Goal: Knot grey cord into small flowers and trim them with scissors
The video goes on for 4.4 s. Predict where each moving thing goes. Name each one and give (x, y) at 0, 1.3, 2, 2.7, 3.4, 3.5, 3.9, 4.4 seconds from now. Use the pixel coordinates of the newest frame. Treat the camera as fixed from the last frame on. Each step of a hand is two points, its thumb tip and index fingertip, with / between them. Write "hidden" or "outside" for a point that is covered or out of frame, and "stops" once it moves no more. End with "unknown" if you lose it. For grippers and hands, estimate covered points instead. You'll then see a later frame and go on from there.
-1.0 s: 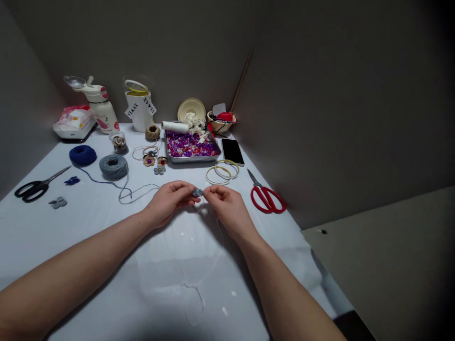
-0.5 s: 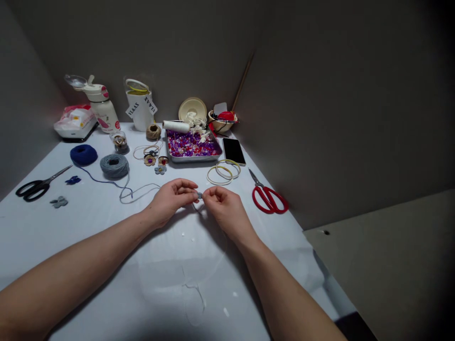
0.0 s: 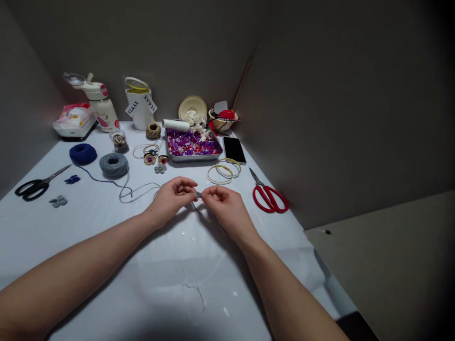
small grey cord flower: (198, 194) (201, 204) (199, 196) stops
right hand: (201, 194)/(202, 197) (204, 203)/(204, 206) (201, 195)/(202, 201) stops

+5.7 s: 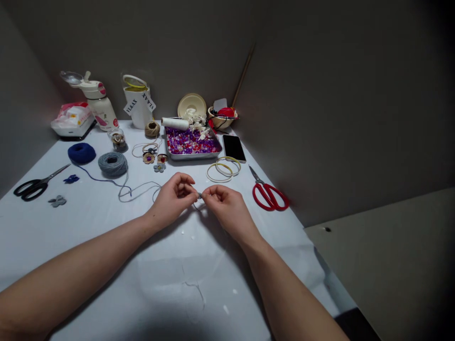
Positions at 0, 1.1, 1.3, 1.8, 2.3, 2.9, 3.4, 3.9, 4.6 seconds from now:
needle with white thread: (211, 270) (211, 269) (211, 269) (211, 269) (212, 268) (222, 256) stops
right hand: (203, 193)/(203, 199) (201, 193)/(204, 200) (203, 191)/(206, 199) (205, 190)/(207, 197) (205, 191)/(208, 198) (223, 185)/(237, 195) (228, 192)/(224, 187) (202, 193)/(202, 198) (199, 195)/(202, 204)

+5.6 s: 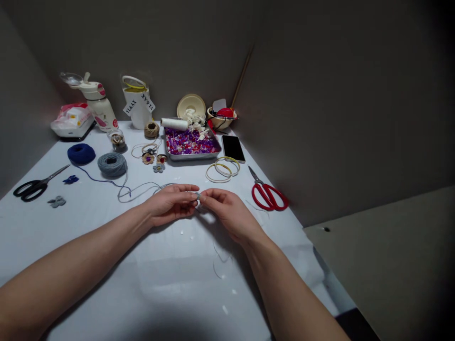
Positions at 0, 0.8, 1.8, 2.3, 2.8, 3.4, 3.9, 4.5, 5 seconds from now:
left hand: (198, 197)/(199, 189) (197, 198)/(198, 190) (201, 199)/(197, 189) (200, 199)/(195, 190) (199, 198)/(192, 187) (197, 192)/(191, 184) (196, 194)/(192, 186) (197, 193)/(193, 188) (198, 196)/(193, 192)

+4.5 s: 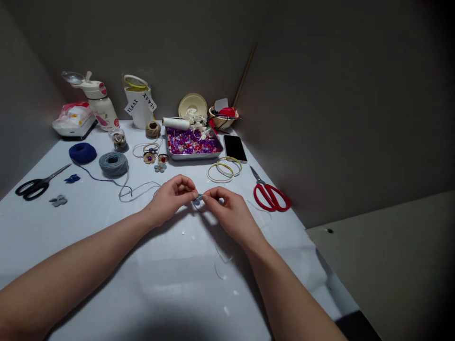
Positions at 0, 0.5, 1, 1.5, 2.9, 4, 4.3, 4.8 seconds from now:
small grey cord flower: (198, 199) (200, 201) (200, 199) (200, 201) (200, 201) (195, 197) (191, 195) (188, 199)
left hand: (199, 193)/(194, 189) (199, 196)/(195, 192) (200, 195)/(196, 192) (201, 196)/(196, 191) (200, 196)/(195, 186) (195, 192)/(188, 185) (192, 190)/(186, 184) (182, 201)/(184, 202)
right hand: (204, 195)/(202, 199) (207, 198)/(205, 201) (207, 197)/(206, 201) (207, 199)/(206, 202) (206, 197)/(205, 202) (201, 203)/(201, 206) (211, 196)/(213, 202) (201, 215)/(203, 212)

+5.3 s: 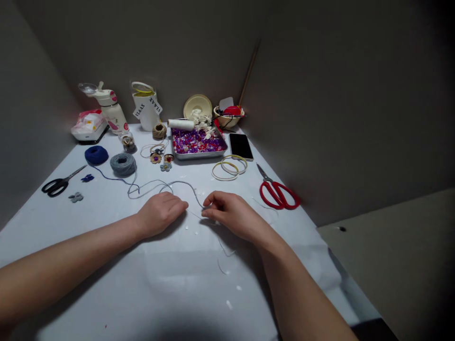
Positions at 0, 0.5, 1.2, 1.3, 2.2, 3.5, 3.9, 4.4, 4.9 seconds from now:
gold and white bangle: (234, 165) (234, 165) (234, 165) (234, 165) (234, 165) (234, 165) (234, 165) (234, 165) (205, 169)
left hand: (182, 209)/(187, 212) (180, 218)/(188, 212) (179, 219)/(188, 212) (179, 218)/(188, 211) (180, 216)/(186, 208) (171, 177)/(176, 177) (189, 169)/(187, 172) (189, 176)/(189, 177) (188, 169)/(192, 163)
right hand: (203, 212)/(205, 211) (195, 209)/(188, 209) (192, 212)/(186, 207) (192, 210)/(187, 207) (194, 205)/(192, 207) (202, 193)/(198, 194) (248, 170)/(245, 165) (248, 169)/(238, 170) (220, 169)/(220, 171)

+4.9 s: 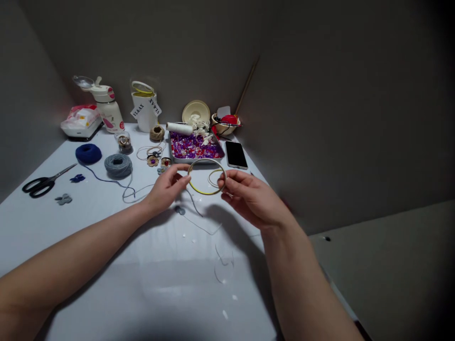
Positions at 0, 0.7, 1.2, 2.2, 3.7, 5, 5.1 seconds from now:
gold and white bangle: (207, 177) (192, 175) (191, 176) (189, 175) (185, 180) stops
red-handled scissors: (263, 195) (263, 195) (263, 195) (263, 195) (263, 197) (221, 199) (221, 199)
left hand: (190, 176)/(193, 170) (192, 183)/(192, 186) (199, 192)/(200, 194) (195, 187)/(199, 181) (191, 180)/(192, 176) stops
right hand: (224, 179)/(222, 181) (213, 181)/(213, 179) (201, 188)/(201, 186) (206, 186)/(204, 184) (266, 201)/(269, 209) (220, 207)/(222, 198) (221, 206)/(223, 199)

